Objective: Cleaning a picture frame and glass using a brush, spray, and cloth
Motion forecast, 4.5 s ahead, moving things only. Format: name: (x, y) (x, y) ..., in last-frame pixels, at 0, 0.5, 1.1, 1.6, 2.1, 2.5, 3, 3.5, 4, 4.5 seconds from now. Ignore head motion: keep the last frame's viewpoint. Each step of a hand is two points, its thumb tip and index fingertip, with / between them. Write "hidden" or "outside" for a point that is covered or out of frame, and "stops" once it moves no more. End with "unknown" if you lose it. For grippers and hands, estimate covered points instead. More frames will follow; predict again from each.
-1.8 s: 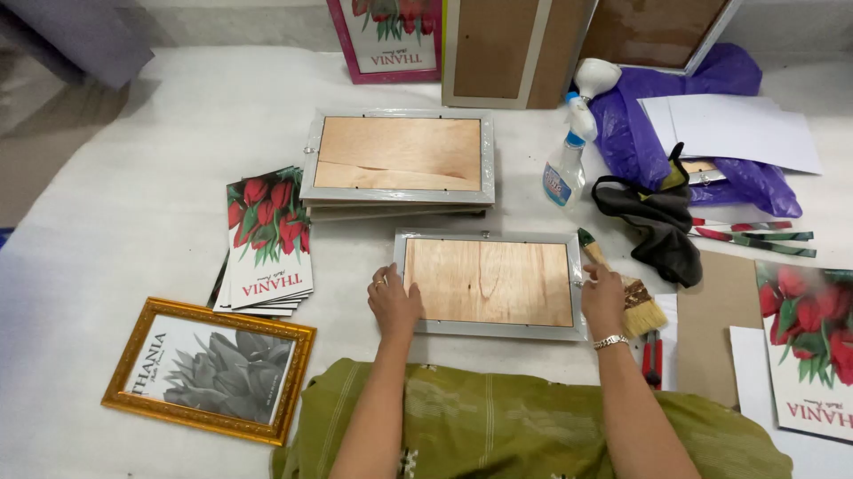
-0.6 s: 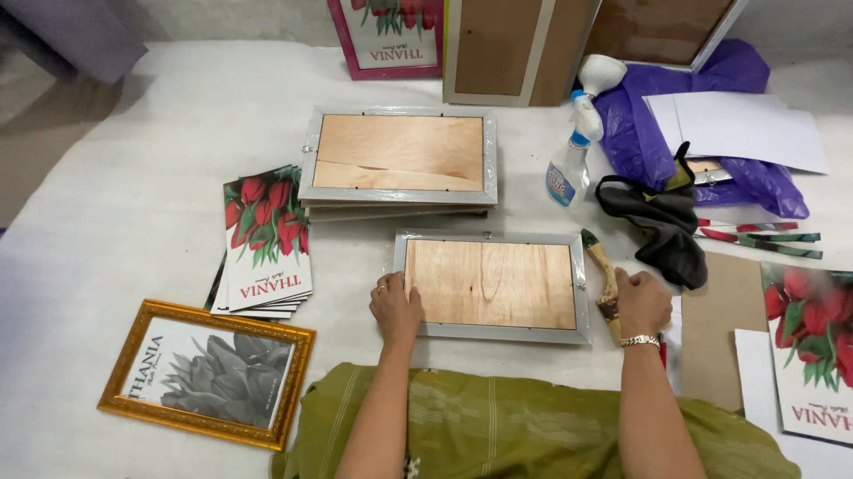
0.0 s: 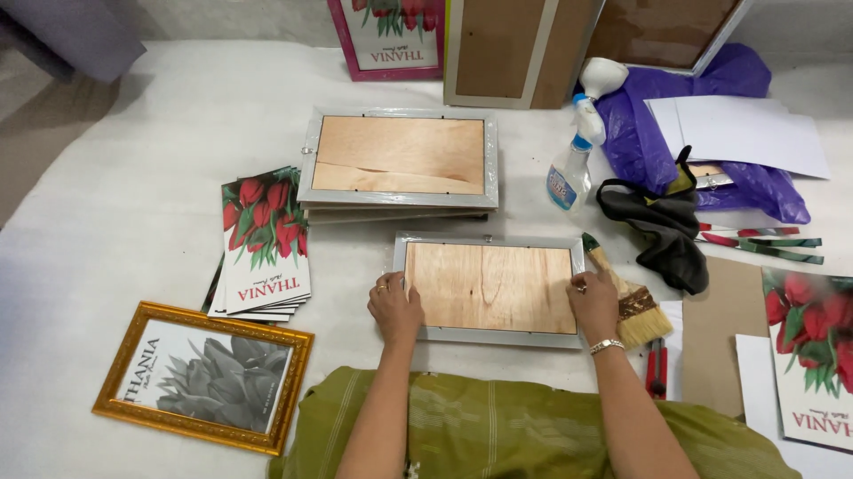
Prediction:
wide paintbrush with green-tipped handle: (633, 301) (633, 301) (633, 301) (623, 298) (666, 275) (618, 350) (626, 346) (624, 310) (601, 286) (596, 336)
left hand: (413, 292)/(405, 277) (413, 291)/(405, 276) (414, 295)/(404, 278) (414, 303)/(398, 278) (406, 305)/(390, 282) (406, 299)/(392, 279) (407, 305)/(393, 281) (414, 308)/(389, 284) (399, 306)/(381, 300) (394, 302)/(384, 302)
right hand: (571, 290)/(574, 284) (630, 277)/(635, 280) (573, 292)/(569, 286) (624, 281)/(620, 268) (649, 266)/(669, 257) (595, 298)/(600, 296) (592, 295)/(605, 297) (600, 287)/(607, 285) (593, 261)/(608, 261) (601, 320)/(595, 311)

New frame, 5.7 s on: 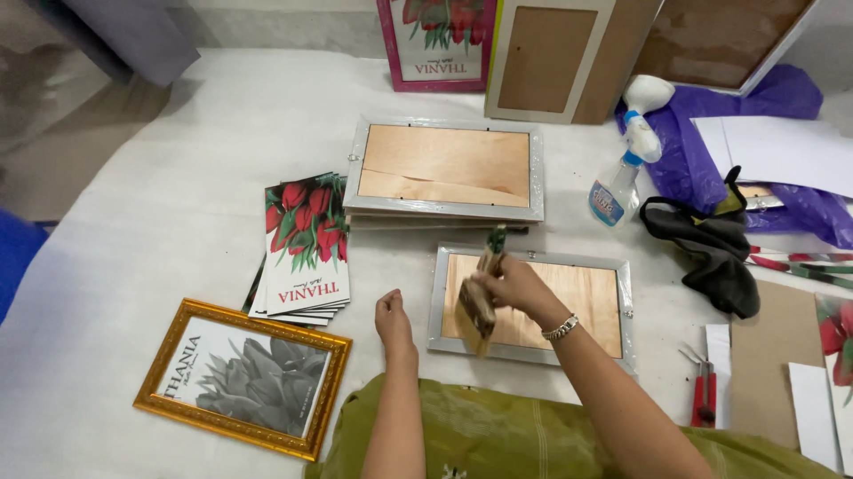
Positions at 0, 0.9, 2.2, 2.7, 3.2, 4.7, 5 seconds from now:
wide paintbrush with green-tipped handle: (480, 298) (597, 272) (668, 267) (644, 268) (568, 280) (457, 311) (455, 243)
right hand: (471, 275)/(483, 277) (604, 274)/(601, 251) (670, 279)/(678, 253) (643, 275)/(648, 262) (575, 276)/(574, 263) (457, 304)/(453, 296) (454, 242)/(466, 235)

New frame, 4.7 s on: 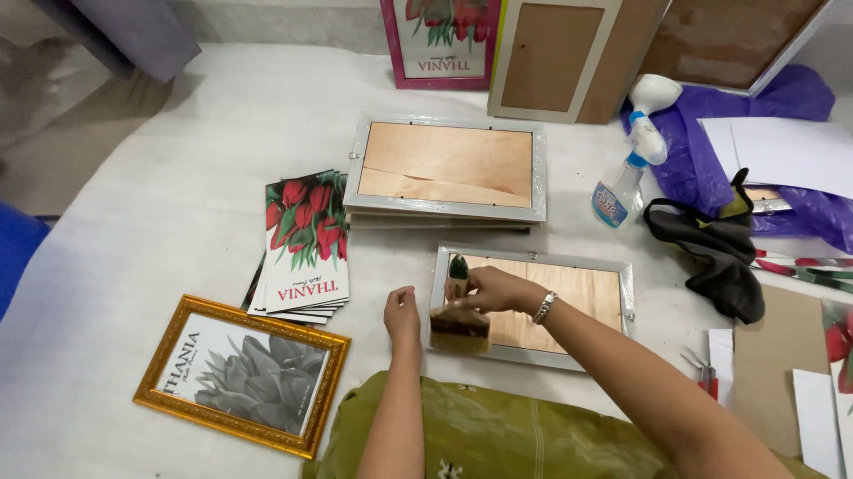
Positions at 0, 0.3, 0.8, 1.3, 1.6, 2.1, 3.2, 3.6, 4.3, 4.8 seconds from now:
wide paintbrush with green-tipped handle: (458, 313) (458, 245) (651, 284) (460, 279) (462, 294) (618, 327) (588, 364) (657, 371) (668, 252) (545, 265)
right hand: (459, 306)/(455, 297) (457, 244)/(469, 236) (667, 283)/(681, 282) (463, 281)/(463, 272) (463, 293)/(474, 286) (609, 328)/(615, 322) (601, 374)/(589, 362) (658, 361)/(657, 348) (666, 255)/(673, 245) (543, 276)/(543, 258)

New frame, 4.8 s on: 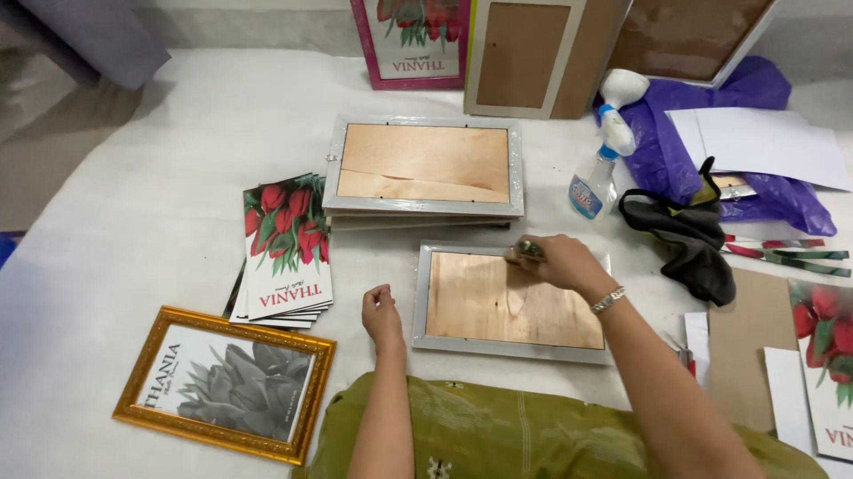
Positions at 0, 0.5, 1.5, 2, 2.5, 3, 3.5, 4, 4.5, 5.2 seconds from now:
wide paintbrush with green-tipped handle: (524, 255) (443, 247) (571, 328) (462, 277) (632, 269) (524, 298) (627, 320) (654, 288) stops
left hand: (385, 292)/(389, 287) (378, 293)/(380, 286) (381, 296)/(385, 290) (384, 295)/(386, 289) (386, 297)/(390, 290) (386, 294)/(389, 289) (388, 297)/(392, 291) (393, 293)/(394, 291) (431, 310)/(416, 301) (444, 324)/(414, 296)
right hand: (522, 267)/(522, 249) (441, 236)/(448, 228) (583, 326)/(591, 321) (470, 276)/(481, 262) (623, 254)/(642, 256) (532, 299)/(544, 289) (624, 317)/(644, 319) (659, 322)/(642, 307) (613, 321)/(606, 312) (612, 329)/(597, 318)

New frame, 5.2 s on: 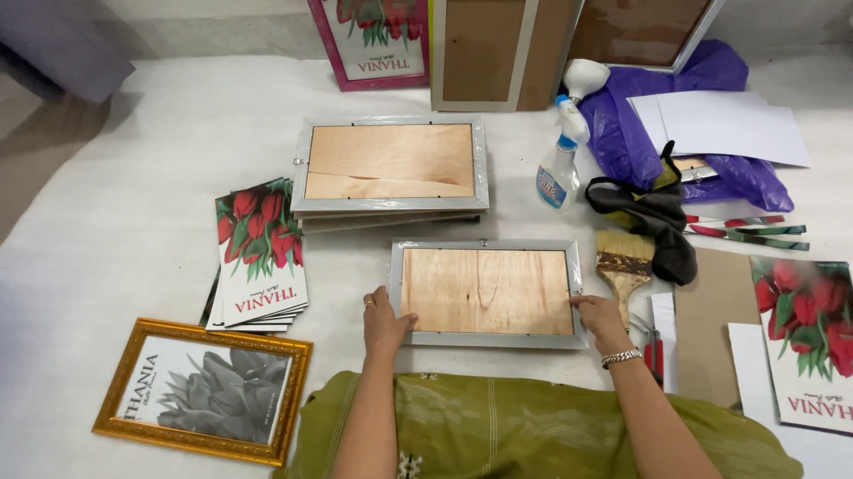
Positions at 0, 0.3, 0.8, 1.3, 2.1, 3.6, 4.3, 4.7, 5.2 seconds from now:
plywood backing board: (486, 290) (486, 291) (486, 290) (491, 291) (354, 278) (286, 293) stops
clear plastic film: hidden hidden hidden hidden (499, 288) (466, 289) (511, 290) (634, 288) (658, 330)
left hand: (416, 318)/(386, 294) (406, 319)/(400, 304) (409, 319)/(404, 304) (412, 318)/(407, 304) (291, 345)/(317, 327) (423, 321)/(414, 289) (462, 312)/(466, 299) (435, 324)/(421, 285) (432, 325)/(422, 287)
right hand: (582, 313)/(568, 302) (579, 311)/(569, 302) (579, 310)/(572, 298) (580, 289)/(576, 290) (451, 277)/(445, 278) (513, 322)/(503, 299) (488, 331)/(482, 313) (640, 290)/(670, 289) (552, 283)/(551, 276)

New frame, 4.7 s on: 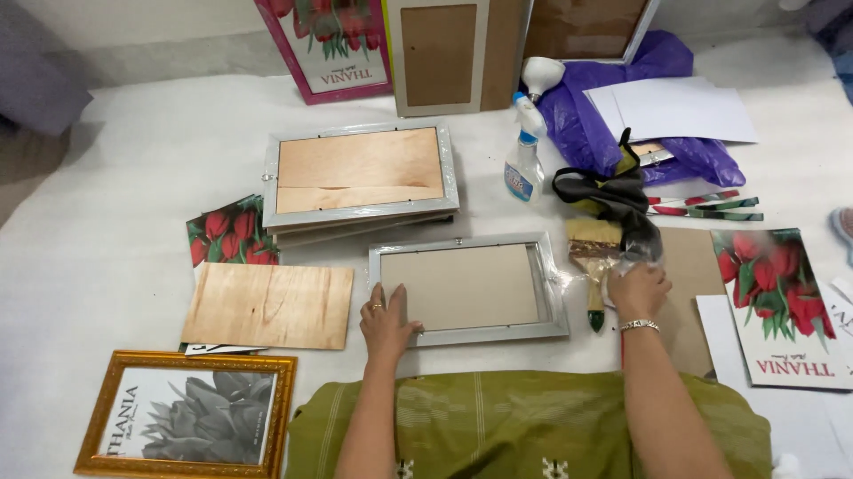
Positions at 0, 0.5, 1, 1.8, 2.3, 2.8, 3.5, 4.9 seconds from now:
clear plastic film: (606, 270) (627, 306) stops
gray cardboard sheet: (460, 286) (460, 286) (460, 286) (481, 277) (446, 273) (431, 282) (296, 265) (238, 280)
left hand: (419, 325)/(402, 288) (417, 327)/(403, 290) (419, 328)/(398, 289) (405, 303)/(391, 296) (382, 303)/(377, 304) (365, 307)/(359, 304) (270, 334)/(266, 337) (270, 334)/(266, 330)
right hand: (613, 272)/(642, 268) (528, 273)/(527, 266) (533, 290)/(539, 283) (563, 272)/(565, 258) (525, 271)/(526, 255) (514, 296)/(517, 284) (534, 286)/(532, 278) (640, 266)/(637, 265)

